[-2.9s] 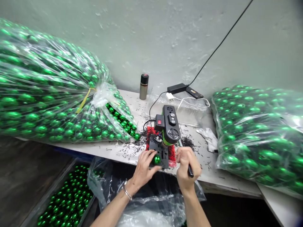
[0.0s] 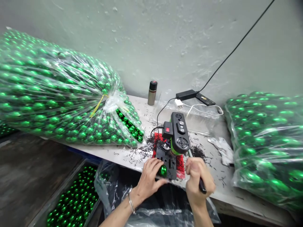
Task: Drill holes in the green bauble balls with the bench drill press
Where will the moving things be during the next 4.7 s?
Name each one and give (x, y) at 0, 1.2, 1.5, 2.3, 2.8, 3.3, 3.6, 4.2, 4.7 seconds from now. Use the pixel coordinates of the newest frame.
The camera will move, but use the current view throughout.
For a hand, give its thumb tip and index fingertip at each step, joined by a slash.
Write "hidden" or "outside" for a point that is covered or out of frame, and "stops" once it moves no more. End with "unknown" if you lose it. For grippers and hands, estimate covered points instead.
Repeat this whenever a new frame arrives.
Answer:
drill press lever handle: (201, 185) (197, 186) (197, 187) (180, 183) (200, 183) (195, 186) (195, 186) (201, 184) (199, 185)
green bauble ball: (140, 138) (160, 154) (167, 158) (168, 159) (164, 172) hidden hidden hidden hidden
green bauble ball: hidden hidden hidden hidden hidden hidden (140, 131) (161, 157) (168, 160)
left hand: (167, 177)/(164, 160) (161, 156)/(160, 151) (167, 163)/(167, 155) (169, 163)/(167, 155) (165, 175)/(164, 160) (143, 135)/(144, 134) (143, 129)/(141, 127) (160, 154)/(159, 150) (169, 164)/(168, 155)
right hand: (192, 166)/(188, 177) (190, 167)/(185, 176) (189, 167)/(184, 177) (181, 175)/(176, 177) (193, 164)/(188, 176) (189, 168)/(183, 177) (188, 169)/(183, 178) (192, 164)/(187, 175) (191, 167)/(186, 177)

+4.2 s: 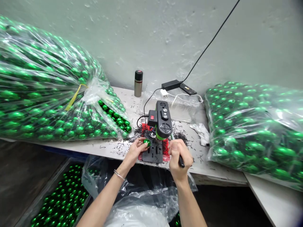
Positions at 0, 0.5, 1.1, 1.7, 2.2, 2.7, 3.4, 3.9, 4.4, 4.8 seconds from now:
drill press lever handle: (181, 161) (179, 162) (169, 167) (182, 161) (176, 164) (176, 165) (175, 166) (170, 167) (171, 167) (178, 162)
green bauble ball: (147, 144) (154, 146) (154, 145) (151, 156) (137, 169) hidden hidden hidden hidden hidden
green bauble ball: (128, 129) (128, 129) (128, 129) (128, 129) (134, 133) (140, 137) (153, 146) (154, 147) (154, 147) (151, 166)
left hand: (147, 142)/(147, 139) (156, 150)/(155, 143) (156, 150)/(154, 143) (155, 163)/(152, 150) (129, 129)/(131, 127) (139, 136)/(140, 132) (154, 148)/(153, 142) (155, 149)/(154, 144) (155, 149)/(154, 143) (149, 159)/(145, 145)
right hand: (174, 146)/(170, 155) (173, 149)/(169, 158) (167, 158)/(162, 160) (174, 147)/(171, 156) (171, 151)/(167, 159) (171, 150)/(166, 159) (170, 152)/(165, 158) (167, 157)/(162, 159) (170, 154)/(164, 159) (173, 146)/(169, 155)

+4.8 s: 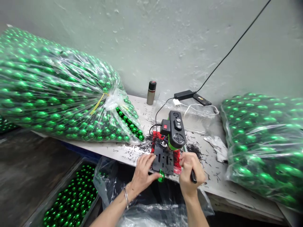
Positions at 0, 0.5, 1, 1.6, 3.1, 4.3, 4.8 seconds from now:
green bauble ball: (141, 137) (142, 135) (158, 151) (166, 155) (147, 195) hidden hidden
left hand: (160, 169)/(156, 154) (144, 139)/(142, 133) (159, 151)/(158, 147) (166, 158)/(165, 152) (142, 134)/(143, 133) (164, 158)/(163, 150) (166, 159)/(165, 152)
right hand: (187, 157)/(182, 167) (184, 161)/(179, 170) (185, 160)/(181, 169) (184, 162)/(179, 170) (185, 160)/(181, 169) (184, 162)/(179, 170) (182, 163)/(178, 170)

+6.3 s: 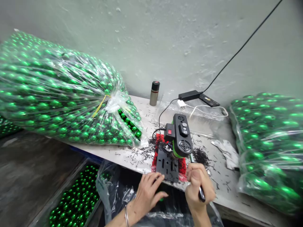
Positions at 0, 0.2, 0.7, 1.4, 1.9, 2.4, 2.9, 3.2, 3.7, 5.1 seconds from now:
drill press lever handle: (201, 193) (199, 193) (198, 192) (198, 192) (197, 192) (197, 192) (188, 191) (183, 188) (205, 189) (200, 189)
green bauble ball: (138, 134) (138, 134) (142, 134) (160, 156) (164, 158) (170, 161) (170, 161) (169, 161) (165, 178) hidden
left hand: (164, 189)/(165, 174) (145, 146)/(147, 141) (143, 137)/(144, 131) (163, 158)/(160, 151) (165, 161)/(163, 154) (170, 165)/(168, 157) (170, 165)/(169, 156) (170, 165)/(169, 156) (165, 175)/(161, 160) (152, 148)/(153, 147)
right hand: (192, 172)/(189, 183) (191, 173)/(188, 184) (191, 173)/(186, 183) (191, 173)/(186, 183) (191, 172)/(186, 182) (190, 173)/(185, 183) (186, 178)/(180, 181) (183, 177)/(177, 181) (196, 166)/(193, 180) (193, 171)/(188, 182)

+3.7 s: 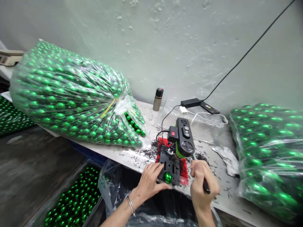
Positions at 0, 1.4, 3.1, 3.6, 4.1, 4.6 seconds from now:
drill press lever handle: (205, 186) (201, 187) (186, 189) (202, 188) (200, 187) (199, 189)
green bauble ball: hidden (157, 154) (171, 164) (163, 194) hidden hidden
left hand: (167, 177)/(164, 162) (156, 150)/(157, 149) (172, 167)/(170, 160) (163, 199)/(164, 189) (139, 133)/(140, 133) (144, 133)/(144, 129)
right hand: (197, 165)/(194, 178) (195, 170)/(190, 180) (184, 177)/(180, 181) (195, 170)/(190, 180) (194, 170)/(190, 180) (193, 171)/(189, 181)

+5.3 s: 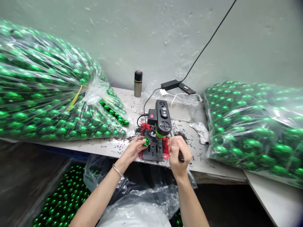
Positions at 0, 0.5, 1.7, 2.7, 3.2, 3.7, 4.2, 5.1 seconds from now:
drill press lever handle: (181, 156) (179, 159) (170, 164) (178, 160) (176, 159) (175, 161) (175, 161) (170, 164)
green bauble ball: (146, 142) (152, 142) (155, 143) (153, 146) (139, 186) hidden hidden hidden
green bauble ball: hidden hidden hidden hidden hidden (126, 121) (142, 140) (154, 146)
left hand: (146, 139)/(145, 138) (153, 145)/(152, 139) (157, 149)/(154, 142) (157, 149)/(155, 142) (136, 139)/(137, 133) (129, 121)/(127, 119) (141, 137)/(143, 133) (156, 148)/(154, 142)
right hand: (173, 142)/(170, 152) (172, 144)/(169, 154) (168, 154)/(162, 157) (174, 146)/(169, 155) (172, 146)/(168, 156) (171, 147)/(167, 156) (171, 148)/(166, 156) (168, 152)/(163, 157)

